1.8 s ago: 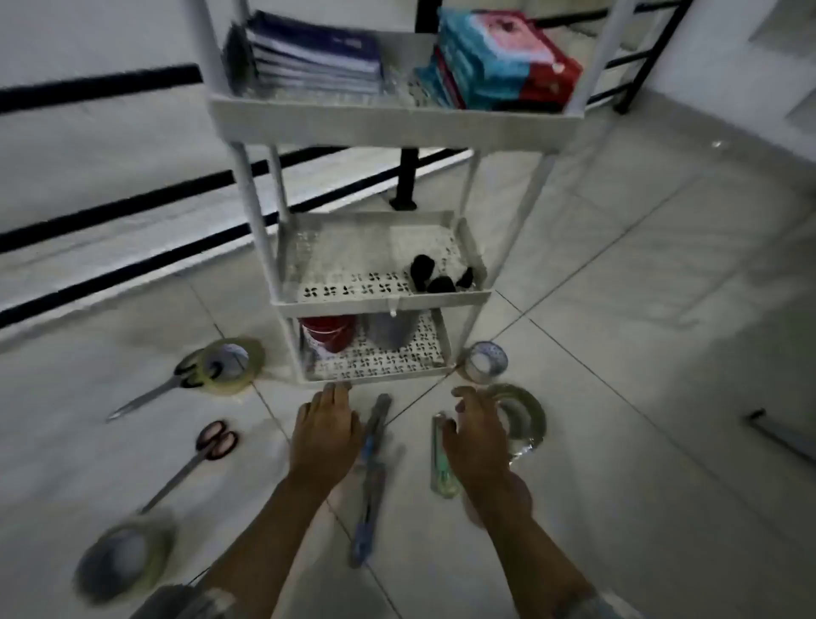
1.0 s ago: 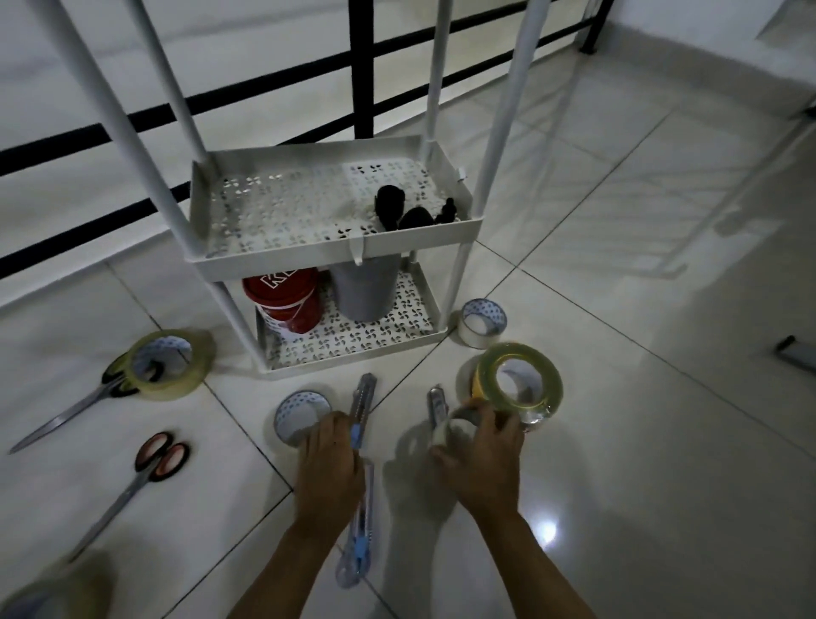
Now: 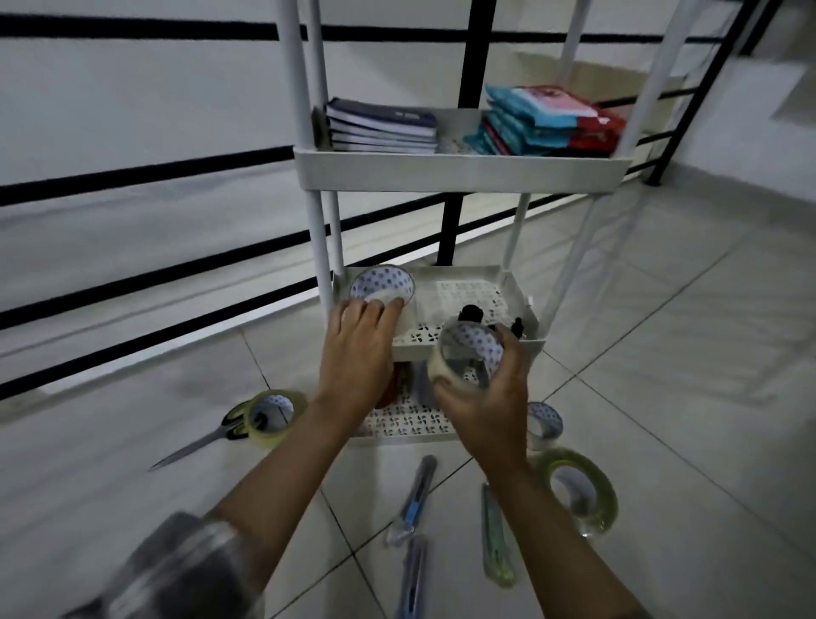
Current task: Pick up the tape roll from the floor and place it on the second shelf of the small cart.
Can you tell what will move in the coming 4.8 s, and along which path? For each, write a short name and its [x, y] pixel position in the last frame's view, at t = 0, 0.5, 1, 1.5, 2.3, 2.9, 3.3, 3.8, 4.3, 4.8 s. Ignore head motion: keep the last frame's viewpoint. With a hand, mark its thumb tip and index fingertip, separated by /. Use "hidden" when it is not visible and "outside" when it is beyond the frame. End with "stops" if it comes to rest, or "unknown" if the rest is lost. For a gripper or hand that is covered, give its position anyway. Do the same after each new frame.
clear whitish tape roll: [381, 288] [359, 279] stops
cream tape roll: [467, 356] [462, 307] [416, 290] stops
small white tape roll: [542, 425] [542, 425] hidden hidden [537, 420] [435, 455] [353, 466] [357, 458] [439, 368] [465, 269]
yellowish clear tape roll: [275, 416] [275, 416] [275, 416] [275, 416] [275, 416] [275, 416] [275, 416] [265, 430] [363, 372] [372, 306]
left hand: [380, 332]/[391, 302] [370, 306]/[368, 275] [398, 347]/[372, 314] [399, 353]/[369, 313] [457, 521]/[460, 484] [407, 492]/[402, 466] [262, 501]/[262, 460] [252, 492]/[264, 447] [351, 417]/[370, 378] [375, 338]/[385, 309]
right hand: [431, 379]/[490, 323] [436, 332]/[482, 276] [406, 306]/[435, 257] [409, 289]/[435, 254] [536, 439]/[533, 416] [445, 462]/[445, 456] [347, 491]/[347, 485] [355, 485]/[353, 477] [452, 374]/[452, 366] [473, 281]/[465, 270]

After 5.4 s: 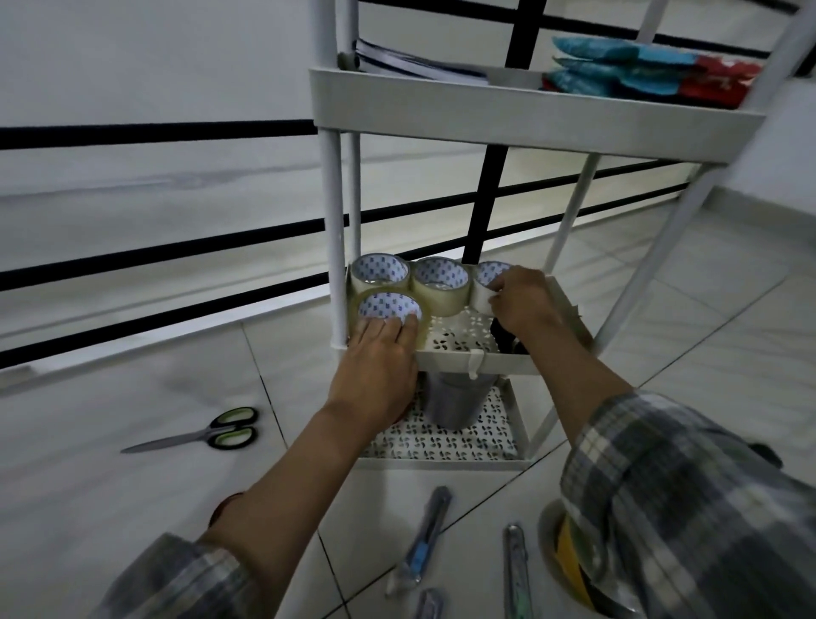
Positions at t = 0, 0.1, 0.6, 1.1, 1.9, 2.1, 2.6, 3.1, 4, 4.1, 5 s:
yellowish clear tape roll: hidden hidden hidden hidden outside outside [279, 528] [466, 308] [478, 320] [478, 323] [475, 327]
yellow and black striped tape roll: [578, 559] [578, 559] [578, 559] [615, 551] [364, 562] [341, 568] [458, 567] [589, 439] [567, 304] [561, 294] [441, 272]
left hand: [412, 345]/[410, 303] [411, 346]/[408, 304] [481, 433]/[475, 370] outside/[462, 563] outside outside outside/[288, 575] [444, 357]/[472, 315] [467, 346]/[478, 324] [457, 346]/[466, 321] [394, 375]/[378, 315]
right hand: [501, 291]/[495, 288] [504, 291]/[497, 290] [550, 407]/[554, 390] [586, 577]/[592, 542] [334, 615]/[351, 570] outside/[326, 585] [408, 607]/[425, 582] [574, 468]/[588, 424] [571, 324]/[574, 298] [556, 315]/[566, 287] [428, 308]/[436, 250]

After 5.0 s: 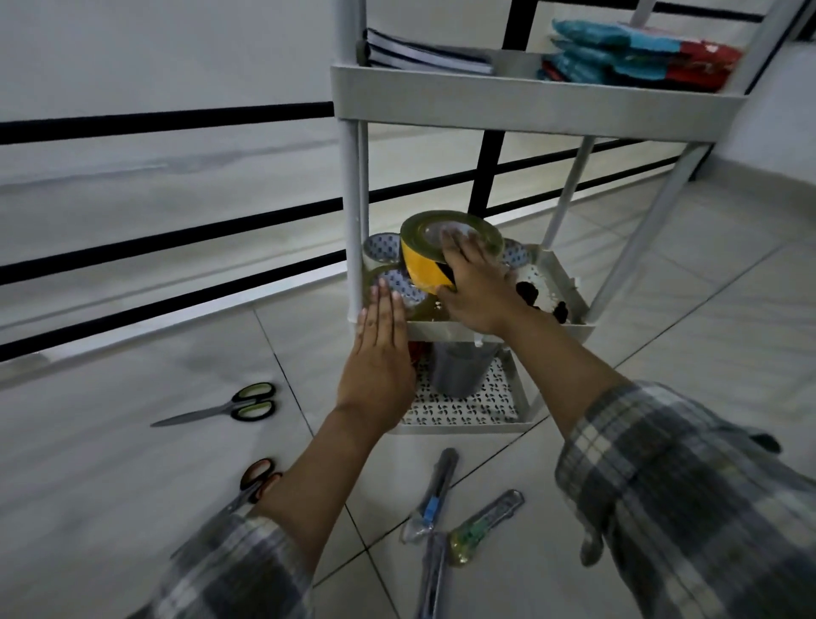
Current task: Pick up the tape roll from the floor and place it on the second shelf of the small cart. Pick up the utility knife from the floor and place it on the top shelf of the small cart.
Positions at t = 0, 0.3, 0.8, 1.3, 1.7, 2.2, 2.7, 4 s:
blue utility knife: [432, 494] [432, 494] [432, 494] [432, 494] [438, 484] [502, 398] [600, 6] [533, 44]
green utility knife: [485, 526] [485, 526] [475, 536] [502, 511] [523, 488] [587, 380] [723, 53] outside
left hand: [410, 345]/[392, 291] [405, 399]/[399, 335] [385, 565]/[368, 521] [391, 545]/[380, 515] [433, 502]/[425, 484] [515, 429]/[506, 403] [621, 58]/[586, 47] [480, 59]/[449, 57]
right hand: [438, 284]/[444, 229] [491, 377]/[498, 365] [473, 499]/[486, 495] [508, 497]/[513, 489] [511, 484]/[528, 464] [575, 394]/[600, 348] [719, 103]/[750, 3] [554, 13]/outside

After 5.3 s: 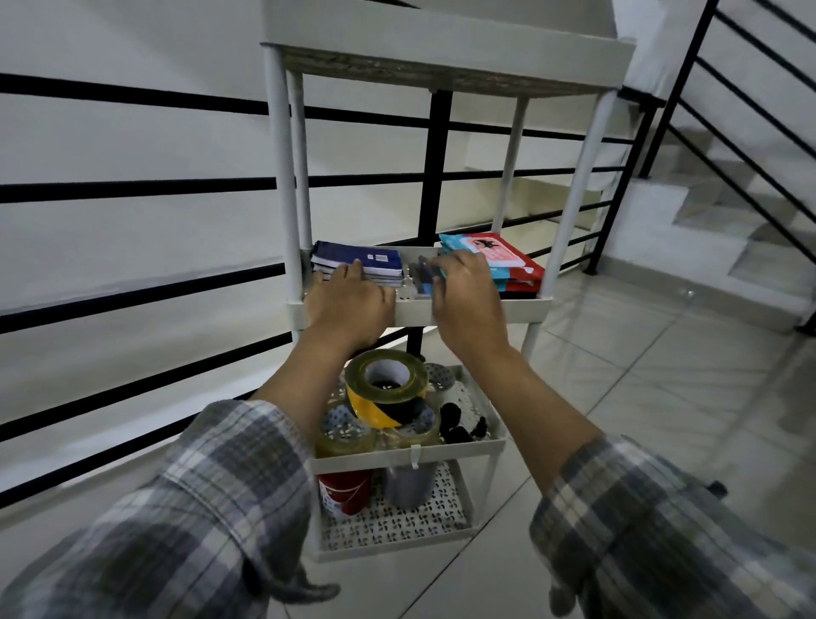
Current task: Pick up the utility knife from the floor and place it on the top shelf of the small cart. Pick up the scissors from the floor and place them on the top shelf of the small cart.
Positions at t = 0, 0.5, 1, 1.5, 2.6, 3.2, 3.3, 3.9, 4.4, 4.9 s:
blue utility knife: outside outside outside outside [486, 299] hidden hidden hidden hidden hidden
left hand: [386, 281]/[371, 280] [410, 369]/[403, 348] outside outside [379, 316]/[353, 306] [380, 312]/[354, 314] [378, 312]/[352, 314] [376, 315]/[352, 263] outside outside
right hand: [433, 274]/[431, 259] [444, 431]/[445, 419] outside outside [467, 320]/[493, 268] [411, 265]/[416, 258] [406, 267]/[410, 261] [407, 384]/[404, 358] [265, 604]/[253, 567] outside

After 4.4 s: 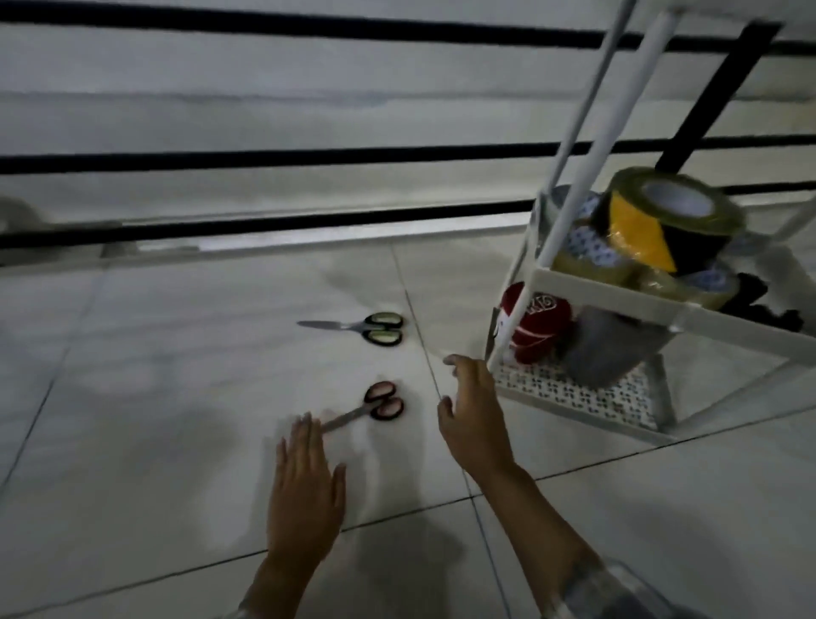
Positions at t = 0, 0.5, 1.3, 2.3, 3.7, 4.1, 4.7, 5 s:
red and black handled scissors: [361, 410] [354, 414] [428, 395] [439, 389] outside outside hidden hidden
green and black handled scissors: [358, 327] [358, 327] [358, 327] [352, 351] outside outside outside outside
left hand: [342, 455]/[315, 425] [316, 488]/[272, 457] [355, 402]/[348, 375] [380, 388]/[355, 365] outside outside outside outside
right hand: [447, 395]/[443, 357] [382, 418]/[362, 383] [422, 424]/[438, 404] [432, 411]/[448, 397] outside outside outside outside

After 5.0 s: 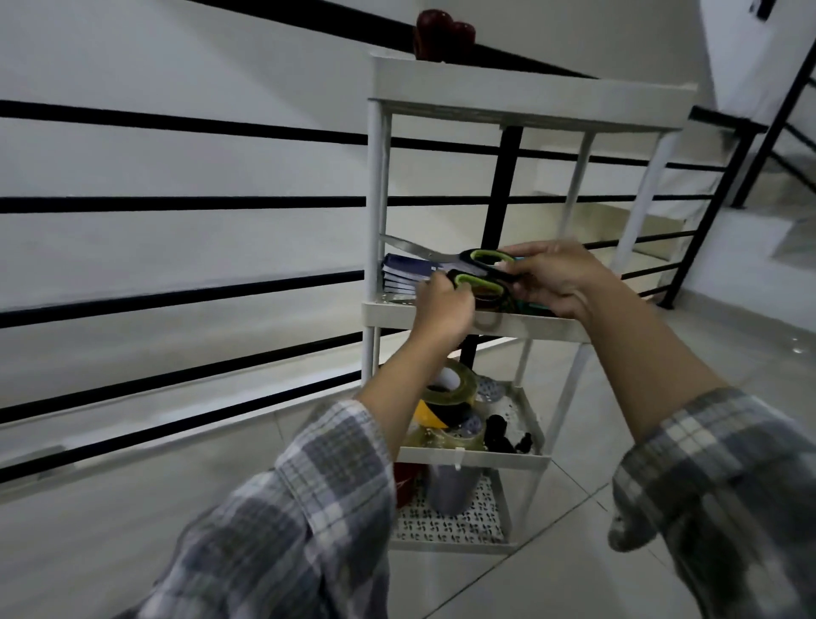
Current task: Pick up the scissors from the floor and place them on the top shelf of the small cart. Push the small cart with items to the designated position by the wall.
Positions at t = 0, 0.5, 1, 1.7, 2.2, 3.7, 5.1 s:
green and black handled scissors: [453, 265] [453, 287] [452, 293] [464, 275] [464, 275] [463, 287] [453, 308]
white tiered plastic cart: [485, 322] [485, 322] [485, 322] [485, 322] [485, 322] [538, 364] [558, 414]
left hand: [464, 285]/[457, 280] [442, 349]/[420, 294] [438, 347]/[418, 293] [438, 327]/[422, 272] [473, 16]/[460, 14] [418, 72]/[420, 58] [456, 84]/[480, 88]
right hand: [498, 271]/[492, 259] [495, 267]/[487, 267] [484, 289]/[478, 279] [493, 245]/[491, 218] [632, 3]/[629, 8] [691, 73]/[763, 55] [735, 64]/outside

